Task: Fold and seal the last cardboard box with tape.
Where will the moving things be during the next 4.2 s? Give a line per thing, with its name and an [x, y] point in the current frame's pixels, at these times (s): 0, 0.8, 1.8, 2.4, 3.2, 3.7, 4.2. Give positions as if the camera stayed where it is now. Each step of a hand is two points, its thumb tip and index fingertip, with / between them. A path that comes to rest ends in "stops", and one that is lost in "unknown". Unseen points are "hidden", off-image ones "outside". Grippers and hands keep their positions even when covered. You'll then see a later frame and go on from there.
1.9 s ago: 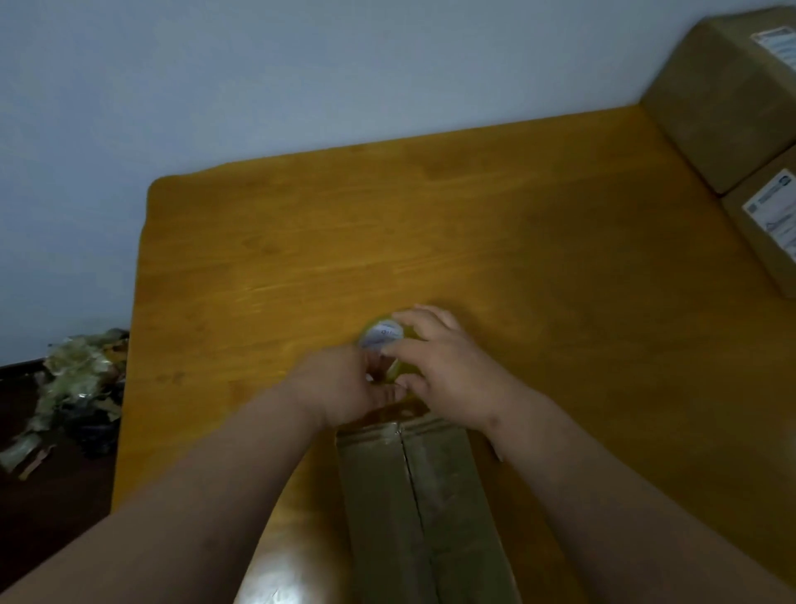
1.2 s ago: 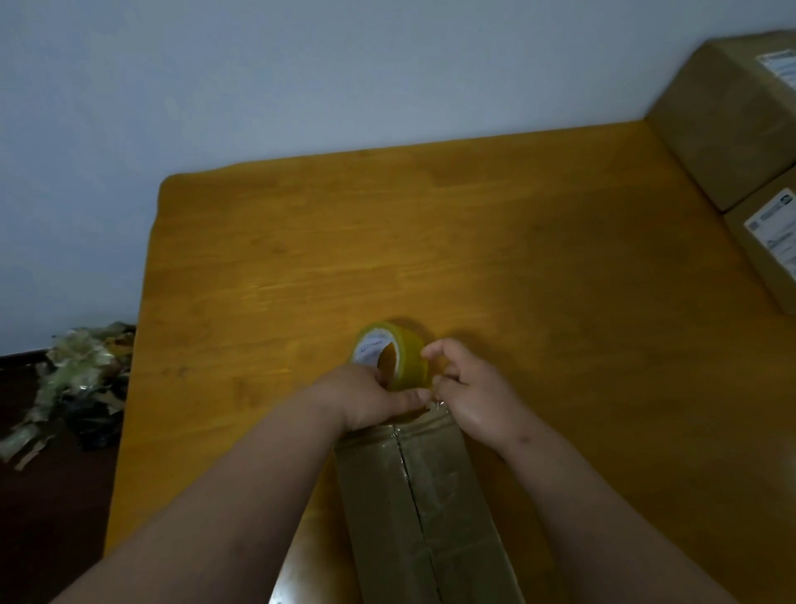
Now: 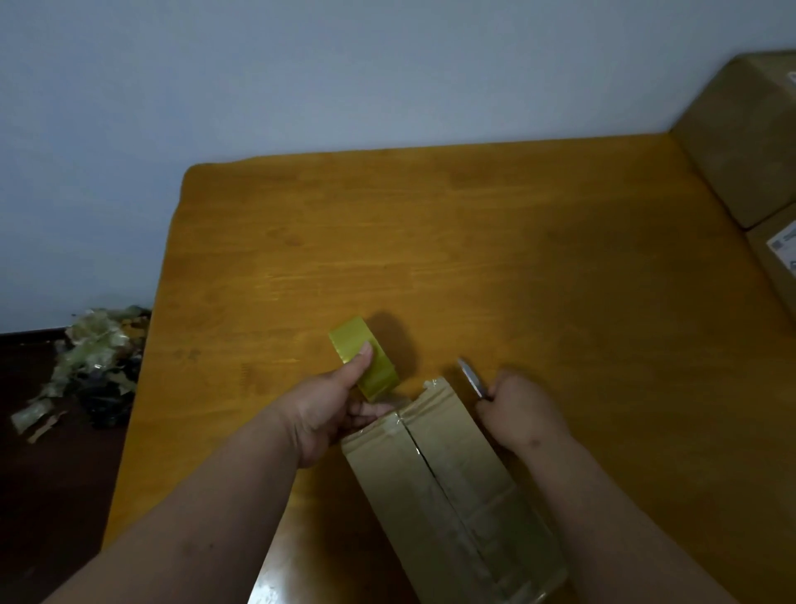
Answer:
small cardboard box: [453, 498] [453, 498] [453, 498] [453, 498] [453, 498] [450, 526] [438, 517]
roll of yellowish packing tape: [363, 357] [363, 356] [369, 358] [365, 362] [349, 368] [329, 368] [282, 356]
slim metal utility knife: [475, 381] [405, 373] [462, 352] [474, 357] [488, 362] stops
left hand: [375, 347]/[396, 387] [375, 344]/[400, 385] [376, 349]/[402, 380] [372, 351]/[401, 390] [356, 355]/[395, 388] [334, 349]/[369, 377] [301, 373]/[287, 378]
right hand: [481, 399]/[490, 399] [448, 373]/[423, 375] [498, 360]/[477, 361] [432, 348]/[431, 351] [391, 399]/[399, 403] [386, 418]/[403, 416] [381, 406]/[397, 408]

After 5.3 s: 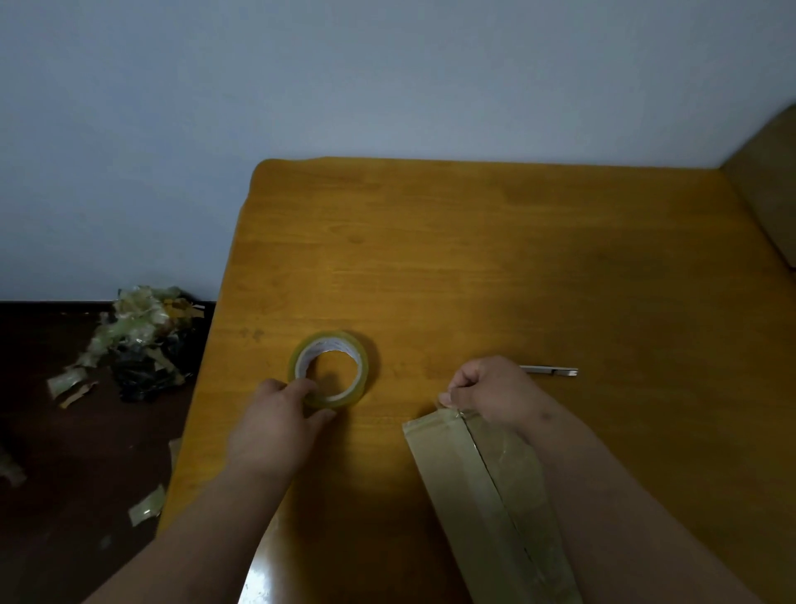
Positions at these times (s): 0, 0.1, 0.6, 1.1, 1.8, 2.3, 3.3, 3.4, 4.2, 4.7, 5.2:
small cardboard box: [494, 508] [494, 508] [489, 509] [481, 508] [481, 510] [470, 444] [476, 444] [472, 448] [472, 467] [501, 462] [499, 489]
left hand: [331, 405]/[312, 378] [328, 403]/[307, 368] [305, 401]/[284, 372] [443, 400]/[437, 413] [449, 422]/[448, 419] [394, 391]/[388, 397] [420, 413]/[410, 407] [410, 417]/[406, 414] [385, 389]/[405, 415] [400, 378]/[432, 420] [479, 457]/[417, 427]
right hand: [434, 398]/[449, 404] [434, 398]/[449, 403] [431, 400]/[447, 405] [435, 398]/[438, 408] [471, 393]/[449, 381] [490, 375]/[509, 355] [520, 429]/[554, 396] [521, 434]/[527, 424] [534, 453]/[529, 431] [586, 405]/[547, 453] [503, 462]/[569, 409]

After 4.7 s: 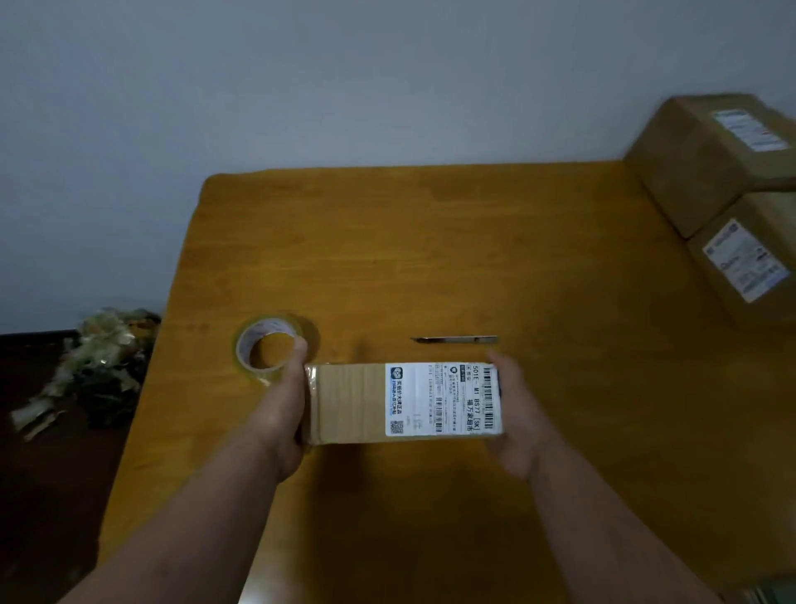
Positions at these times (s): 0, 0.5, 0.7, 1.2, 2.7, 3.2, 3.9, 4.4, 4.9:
small cardboard box: [403, 401] [409, 430] [405, 432] [403, 428] [404, 426] [404, 426] [443, 409] [589, 352] [684, 280]
left hand: [316, 339]/[350, 377] [389, 404]/[340, 387] [393, 412]/[340, 387] [370, 412]/[352, 399] [362, 438]/[341, 378] [363, 429]/[345, 376] [365, 355]/[362, 355] [579, 385]/[529, 356] [655, 313]/[615, 285]
right hand: [482, 352]/[446, 393] [414, 408]/[480, 365] [407, 416]/[479, 364] [427, 417]/[444, 389] [354, 448]/[360, 388] [420, 404]/[450, 347] [487, 402]/[497, 398] [608, 397]/[647, 402] [688, 325]/[694, 319]

